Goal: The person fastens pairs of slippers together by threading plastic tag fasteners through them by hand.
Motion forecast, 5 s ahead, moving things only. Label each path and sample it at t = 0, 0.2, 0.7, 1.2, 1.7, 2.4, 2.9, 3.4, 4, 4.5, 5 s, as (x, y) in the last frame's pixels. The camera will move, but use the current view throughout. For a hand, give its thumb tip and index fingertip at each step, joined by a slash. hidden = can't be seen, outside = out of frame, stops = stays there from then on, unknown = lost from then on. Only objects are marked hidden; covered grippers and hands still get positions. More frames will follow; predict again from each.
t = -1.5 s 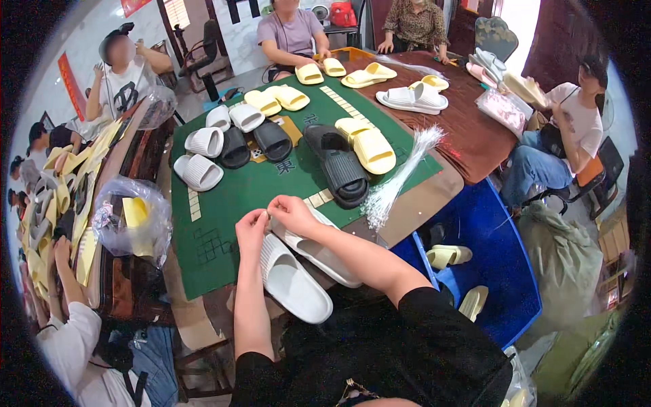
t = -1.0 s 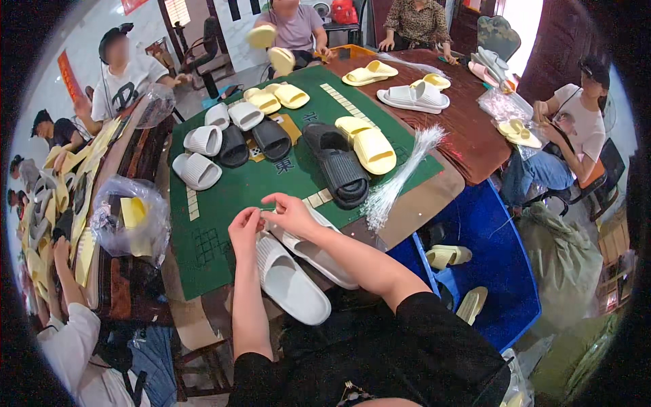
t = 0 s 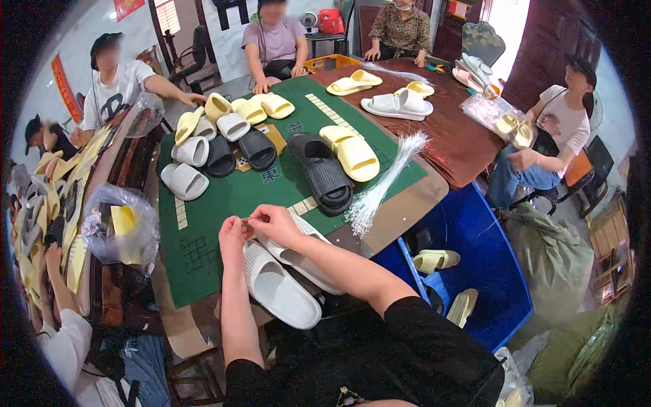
left hand: (238, 218)/(242, 218) (252, 218)/(256, 215) (247, 218)/(250, 216) (244, 219)/(246, 217) (242, 217)/(247, 215) (246, 218)/(247, 216) (247, 219)/(250, 218) (247, 219)/(252, 220) (242, 215)/(245, 209) (251, 217)/(253, 214) (249, 216)/(252, 214)

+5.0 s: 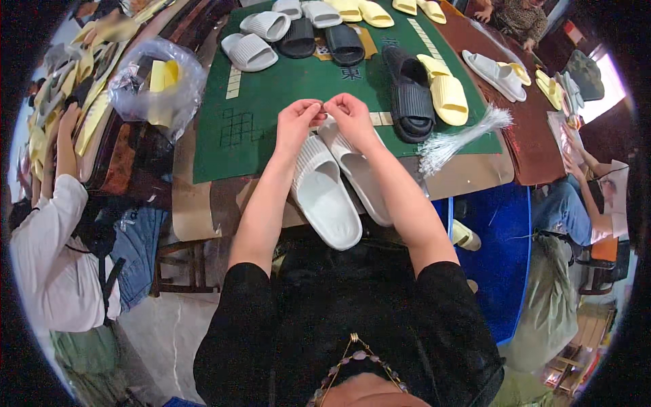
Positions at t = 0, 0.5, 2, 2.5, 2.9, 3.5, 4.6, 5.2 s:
light grey slipper: (324, 195) (324, 195) (306, 192) (196, 168) (188, 165) stops
light grey slipper: (359, 175) (359, 175) (351, 180) (226, 142) stops
black slipper: (410, 93) (410, 93) (410, 93) (406, 88) (401, 92) (345, 96) (379, 85) (373, 144)
black slipper: (405, 111) (405, 111) (405, 111) (399, 107) (390, 115) (308, 129) (328, 138) (326, 158)
left hand: (316, 104)/(320, 103) (310, 100)/(317, 100) (325, 159)/(315, 141) (200, 134)/(195, 121) (218, 130)/(208, 109) (321, 136)/(294, 112) (324, 166)/(313, 123) (310, 154)/(293, 116)
right hand: (326, 104)/(327, 106) (329, 103)/(327, 104) (329, 103)/(334, 94) (405, 87)/(414, 75) (389, 90)/(394, 86) (342, 114)/(356, 90) (399, 93)/(423, 68) (375, 121)/(359, 102)

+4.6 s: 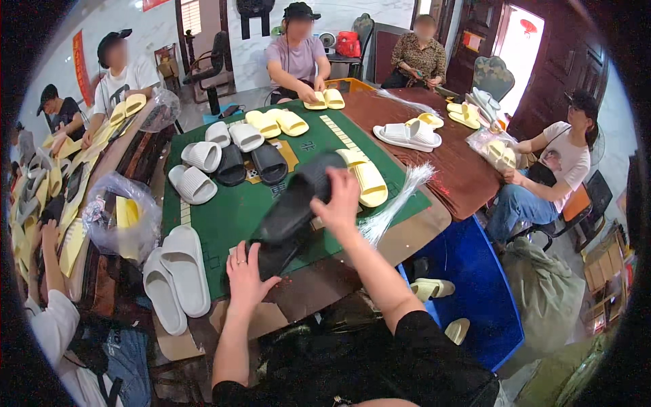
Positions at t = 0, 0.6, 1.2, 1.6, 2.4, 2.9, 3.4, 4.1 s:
black slipper: (300, 198) (311, 248) (305, 258) stops
black slipper: (273, 254) (276, 272) (274, 278) (274, 277) (275, 280) (274, 279) (276, 279) (276, 287)
thin white plastic tag fastener: hidden hidden hidden hidden hidden (373, 214) (348, 212) (248, 252)
left hand: (276, 279)/(256, 245) (261, 271)/(239, 242) (265, 260)/(256, 238) (264, 261)/(255, 239) (259, 258)/(253, 237) (258, 259)/(251, 239) (260, 259)/(253, 238) (247, 257)/(245, 251)
right hand: (318, 199)/(332, 170) (307, 228)/(290, 216) (308, 233)/(296, 218) (304, 237)/(295, 219) (313, 232)/(310, 227) (373, 217)/(372, 211) (351, 214)/(352, 213) (250, 252)/(253, 242)

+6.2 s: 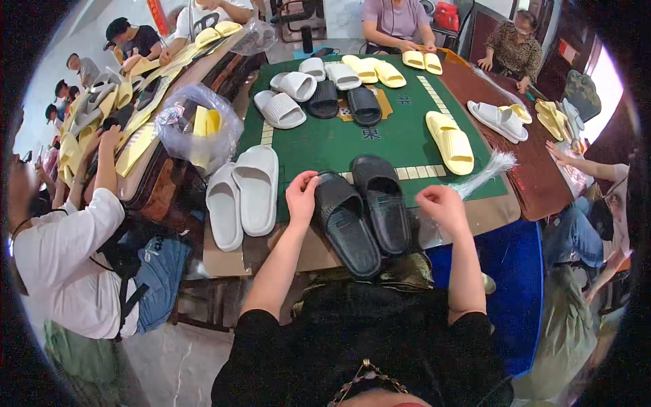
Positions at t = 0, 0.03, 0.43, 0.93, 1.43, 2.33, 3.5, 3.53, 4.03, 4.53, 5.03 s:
black slipper: (382, 203) (382, 203) (382, 203) (382, 203) (382, 203) (389, 222) (388, 215) (389, 214) (388, 213) (388, 219) (383, 225)
thin white plastic tag fastener: (416, 198) (423, 197) (458, 188) (460, 179) (392, 188) (377, 191) (379, 179) (380, 179) (378, 176) (366, 160) (350, 154)
left hand: (318, 177)/(318, 173) (318, 177)/(317, 173) (315, 178)/(315, 174) (321, 180)/(320, 177) (319, 151)/(320, 147) (365, 177)/(370, 179) (382, 177)/(374, 179) (382, 177)/(373, 179) (380, 171)/(371, 177) (363, 153)/(359, 157) (344, 144)/(346, 148)
right hand: (421, 199)/(423, 199) (427, 198)/(429, 197) (459, 187)/(458, 188) (467, 174)/(463, 175) (403, 196)/(398, 188) (382, 208)/(412, 178) (379, 201)/(401, 177) (379, 201)/(401, 177) (379, 200)/(399, 177) (393, 202)/(402, 175) (352, 155)/(353, 149)

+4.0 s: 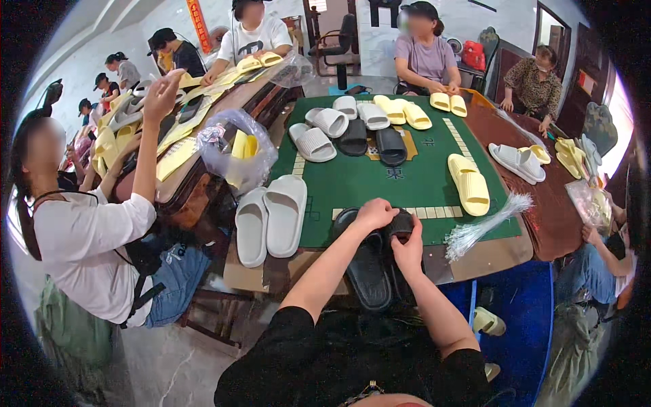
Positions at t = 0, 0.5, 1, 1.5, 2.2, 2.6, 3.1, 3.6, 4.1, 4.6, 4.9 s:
thin white plastic tag fastener: (396, 215) (385, 198) (370, 192) (377, 188) stops
left hand: (398, 210)/(389, 215) (383, 192)/(379, 195) (366, 182)/(367, 186) (370, 179)/(372, 186) (372, 192)/(375, 188) (374, 195)/(378, 192) (375, 196)/(376, 194) (368, 188)/(370, 187) stops
right hand: (394, 237)/(415, 217) (407, 239)/(417, 215) (373, 193)/(374, 187) (381, 194)/(380, 197) (377, 191)/(376, 191) (377, 194)/(377, 193) stops

